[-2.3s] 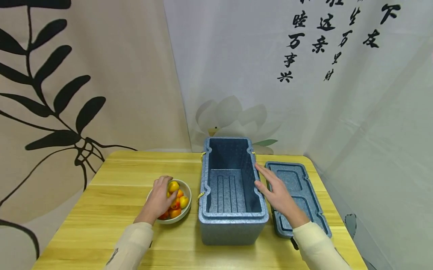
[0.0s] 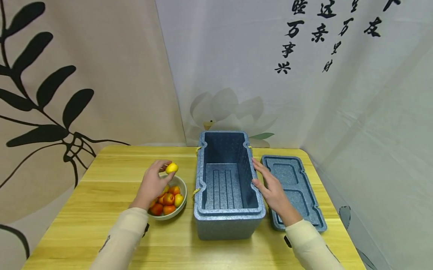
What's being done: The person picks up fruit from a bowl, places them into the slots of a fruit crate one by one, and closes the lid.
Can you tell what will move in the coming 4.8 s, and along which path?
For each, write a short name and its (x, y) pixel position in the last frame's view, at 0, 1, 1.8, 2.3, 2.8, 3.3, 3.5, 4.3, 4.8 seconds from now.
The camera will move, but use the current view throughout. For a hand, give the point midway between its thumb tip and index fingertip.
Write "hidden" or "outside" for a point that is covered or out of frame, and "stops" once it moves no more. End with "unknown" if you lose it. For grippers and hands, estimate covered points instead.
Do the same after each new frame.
small yellow fruit: (172, 168) (193, 141) (217, 135) (221, 137) (221, 137) (221, 162) (229, 168) stops
left hand: (170, 168) (188, 143) (210, 135) (214, 138) (214, 139) (212, 139) (212, 138) (211, 137) (194, 136)

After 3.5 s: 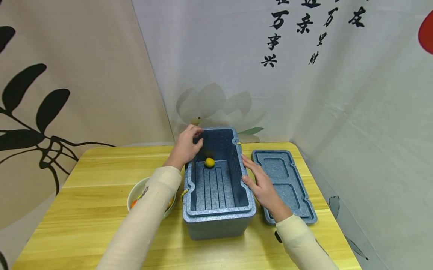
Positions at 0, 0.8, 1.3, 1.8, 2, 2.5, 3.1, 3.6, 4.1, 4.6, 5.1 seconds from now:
left hand: (200, 136) (199, 135) (180, 135) (159, 152) (153, 161) (152, 185) (151, 194) (157, 198) stops

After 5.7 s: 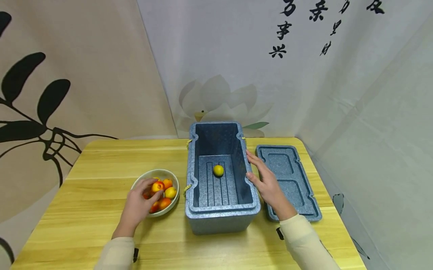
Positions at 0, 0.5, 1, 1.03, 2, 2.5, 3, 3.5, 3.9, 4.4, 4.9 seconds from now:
small red-and-yellow fruit: (158, 187) (154, 167) (165, 151) (165, 150) (187, 133) (203, 129) (210, 128) (209, 130) (209, 131) (209, 133) (208, 151)
left hand: (157, 186) (153, 167) (163, 151) (164, 151) (185, 134) (201, 129) (209, 129) (209, 131) (209, 133) stops

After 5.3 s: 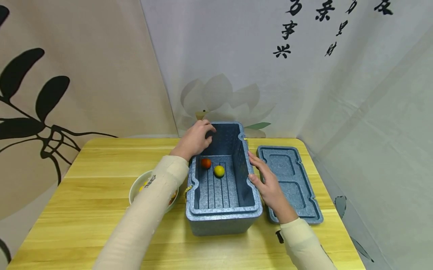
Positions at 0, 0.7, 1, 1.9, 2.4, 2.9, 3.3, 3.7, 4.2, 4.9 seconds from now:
left hand: (210, 135) (195, 124) (177, 131) (158, 167) (160, 181) (161, 189) (164, 193) (165, 196) (168, 194) (170, 193)

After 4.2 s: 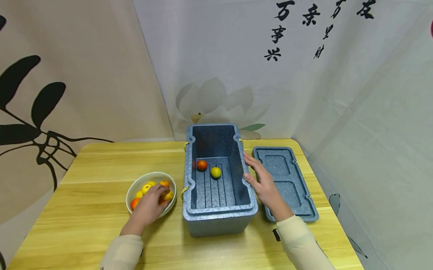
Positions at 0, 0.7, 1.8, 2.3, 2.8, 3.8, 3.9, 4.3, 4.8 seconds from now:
small yellow fruit: (168, 196) (168, 196) (165, 190) (159, 179) (162, 164) (189, 131) (194, 129) (206, 125) (212, 129)
left hand: (166, 196) (168, 195) (164, 190) (158, 179) (159, 165) (187, 131) (192, 129) (205, 126) (211, 129)

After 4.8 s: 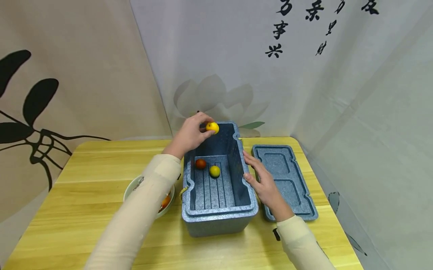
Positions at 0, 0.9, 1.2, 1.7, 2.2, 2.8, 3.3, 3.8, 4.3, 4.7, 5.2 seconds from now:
small yellow fruit: (212, 128) (212, 133) (212, 132) (216, 159) stops
left hand: (210, 128) (211, 132) (211, 132) (208, 132) (202, 129) (180, 130) (164, 140) (148, 162) (145, 175) (145, 181) (145, 185)

